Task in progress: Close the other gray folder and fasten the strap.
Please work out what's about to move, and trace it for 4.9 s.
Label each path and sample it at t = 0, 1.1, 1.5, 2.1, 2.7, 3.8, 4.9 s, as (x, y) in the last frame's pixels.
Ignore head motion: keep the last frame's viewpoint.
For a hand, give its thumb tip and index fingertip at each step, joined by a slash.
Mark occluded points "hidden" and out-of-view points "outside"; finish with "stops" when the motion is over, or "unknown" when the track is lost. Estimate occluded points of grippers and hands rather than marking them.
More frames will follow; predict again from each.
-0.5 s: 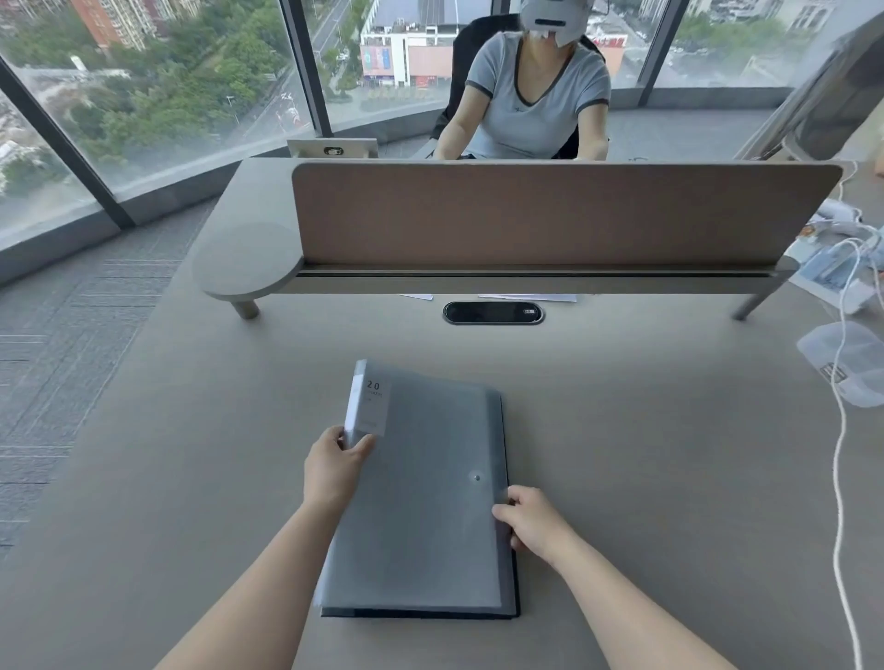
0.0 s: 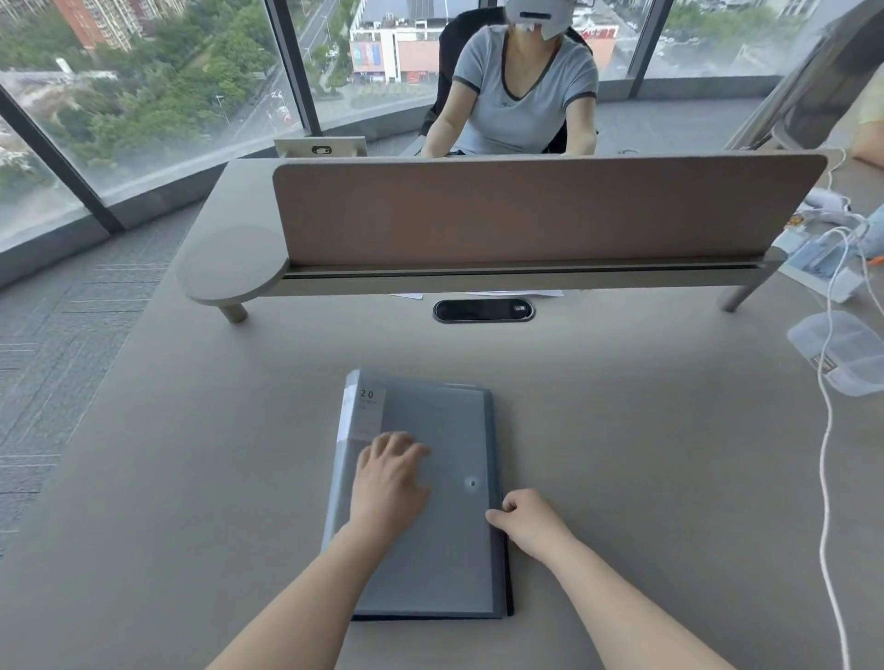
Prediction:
gray translucent folder with string closure: (417, 497) (413, 495) (411, 496) (413, 495) (412, 496) (421, 497) (498, 489)
left hand: (425, 487)/(426, 450) (453, 513)/(454, 456) (454, 510)/(449, 456) (455, 512)/(450, 453) (446, 502)/(435, 447) (364, 460)/(351, 448) (442, 452)/(418, 441)
right hand: (488, 515)/(508, 524) (465, 461)/(467, 479) (459, 487)/(461, 499) (495, 462)/(499, 480) (494, 449)/(501, 448) (508, 467)/(503, 465) (584, 475)/(584, 475)

